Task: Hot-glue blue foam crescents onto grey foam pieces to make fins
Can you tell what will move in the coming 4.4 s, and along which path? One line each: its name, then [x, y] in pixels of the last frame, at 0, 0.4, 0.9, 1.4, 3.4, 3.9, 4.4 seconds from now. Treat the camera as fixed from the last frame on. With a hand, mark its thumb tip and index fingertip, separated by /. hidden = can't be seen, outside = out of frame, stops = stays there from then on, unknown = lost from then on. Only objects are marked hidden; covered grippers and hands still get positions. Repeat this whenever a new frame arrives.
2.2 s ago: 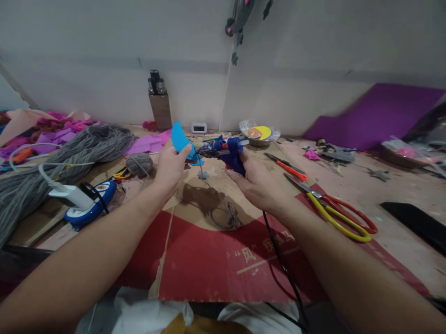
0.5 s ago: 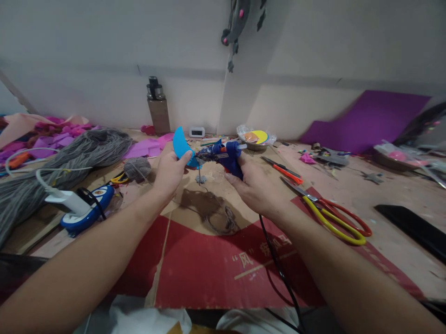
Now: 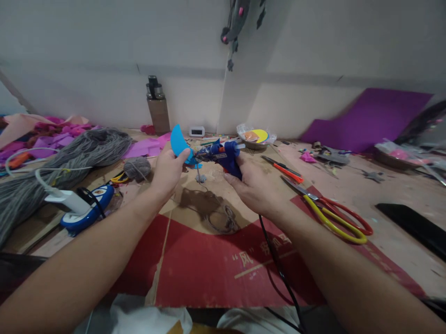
blue and grey foam crescent: [183, 149] [177, 147] [176, 147] [180, 149] outside [191, 131] [192, 142]
dark blue hot glue gun: [225, 154] [225, 156] [226, 156] [244, 161] [307, 124] stops
left hand: [191, 148]/[191, 156] [184, 145]/[184, 154] [183, 145]/[182, 152] [185, 146]/[183, 151] outside [199, 126]/[195, 134] [197, 138]/[195, 143]
right hand: [226, 172]/[221, 156] [225, 174]/[220, 159] [225, 174]/[220, 159] [245, 171]/[248, 169] [224, 209]/[214, 188] [205, 156]/[216, 143] [222, 152]/[221, 156]

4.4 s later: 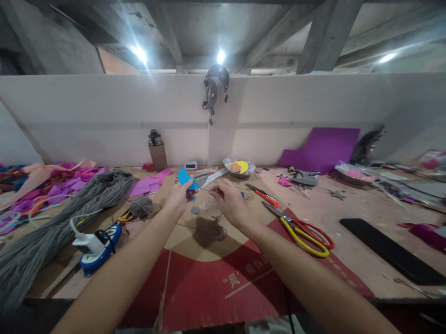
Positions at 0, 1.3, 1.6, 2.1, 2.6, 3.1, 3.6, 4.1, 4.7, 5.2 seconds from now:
blue and grey foam crescent: [189, 183] [209, 198] [210, 198] [212, 197] [212, 198] [212, 200] [213, 197] [212, 195] [216, 191] [212, 202]
left hand: [192, 180]/[191, 184] [217, 197]/[213, 204] [218, 197]/[215, 204] [219, 208]/[213, 209] [220, 209]/[214, 207] [219, 211]/[213, 209] [219, 210]/[218, 203] [217, 206]/[215, 200] [212, 194]/[216, 211] [212, 196]/[208, 199]
right hand: [212, 192]/[211, 195] [215, 194]/[218, 198] [216, 194]/[219, 198] [217, 193]/[222, 197] [217, 194]/[222, 197] [217, 195]/[222, 199] [218, 194]/[222, 200] [218, 194]/[216, 192] [220, 191]/[222, 194] [214, 200]/[217, 203]

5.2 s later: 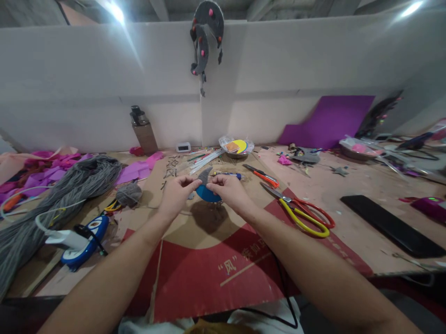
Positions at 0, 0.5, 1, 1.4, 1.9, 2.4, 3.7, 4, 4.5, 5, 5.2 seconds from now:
blue and grey foam crescent: [204, 187] [203, 190] [202, 193] [202, 191] [203, 187] [193, 185] hidden [167, 169] [157, 167] [170, 175] [175, 179]
dark blue hot glue gun: [233, 176] [233, 176] [233, 176] [233, 176] [233, 176] [233, 176] [233, 176] [230, 180] [236, 168] [258, 149] [241, 149]
left hand: [203, 181]/[199, 184] [203, 179]/[202, 178] [203, 179]/[202, 179] [200, 176]/[201, 178] [208, 184]/[205, 185] [196, 177]/[193, 177] unknown
right hand: [206, 185]/[209, 188] [206, 188]/[210, 192] [207, 193]/[206, 196] [206, 189]/[210, 193] [206, 181]/[213, 188] [202, 186]/[202, 187] [227, 222]/[221, 216] [229, 187]/[235, 188] [232, 173]/[241, 174] [245, 153]/[251, 153] [230, 161]/[234, 155]

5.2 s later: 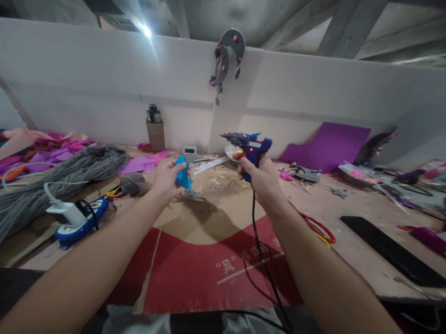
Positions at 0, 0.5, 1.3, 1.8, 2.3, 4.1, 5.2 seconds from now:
dark blue hot glue gun: [251, 149] [220, 169] [216, 172] [218, 169] [223, 168] [217, 171] [219, 170]
left hand: [187, 163]/[183, 162] [187, 168]/[186, 165] [189, 166]/[189, 166] [192, 166]/[191, 168] [194, 167]/[193, 169] unknown
right hand: [240, 158]/[243, 154] [215, 179]/[216, 173] [213, 183]/[212, 172] [215, 181]/[215, 172] [217, 178]/[219, 170] [213, 182]/[213, 175] [215, 182]/[215, 174]

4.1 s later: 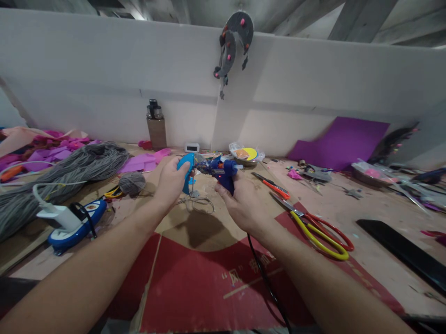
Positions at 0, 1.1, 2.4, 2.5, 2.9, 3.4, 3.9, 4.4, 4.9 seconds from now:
blue and grey foam crescent: hidden [190, 169] [188, 170] [189, 169] [195, 171] [189, 170] [192, 172] [199, 169] [196, 172]
dark blue hot glue gun: [222, 171] [225, 169] [222, 171] [223, 171] [231, 165] [224, 171] [241, 172] [250, 187] hidden
right hand: [218, 183]/[218, 174] [220, 183]/[220, 174] [219, 183]/[219, 175] [220, 183]/[219, 174] [226, 178]/[227, 167] [220, 183]/[220, 174] [239, 178]/[241, 180] [213, 179]/[213, 174] [223, 177]/[223, 179]

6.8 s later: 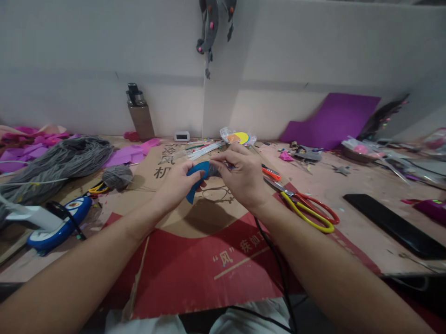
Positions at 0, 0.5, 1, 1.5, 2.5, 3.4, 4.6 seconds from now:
blue and grey foam crescent: [203, 173] [207, 173] [206, 170] [205, 167] [204, 157] [202, 153] [200, 186]
left hand: [205, 173]/[204, 174] [210, 179]/[208, 178] [210, 177]/[207, 175] [207, 175]/[203, 174] [199, 157]/[201, 168] [203, 171]/[198, 173] [191, 176]/[196, 170]
right hand: [214, 159]/[210, 163] [216, 158]/[215, 159] [216, 157]/[216, 159] [213, 155]/[219, 160] [208, 169]/[211, 171] [208, 169]/[208, 165] [199, 172]/[206, 179]

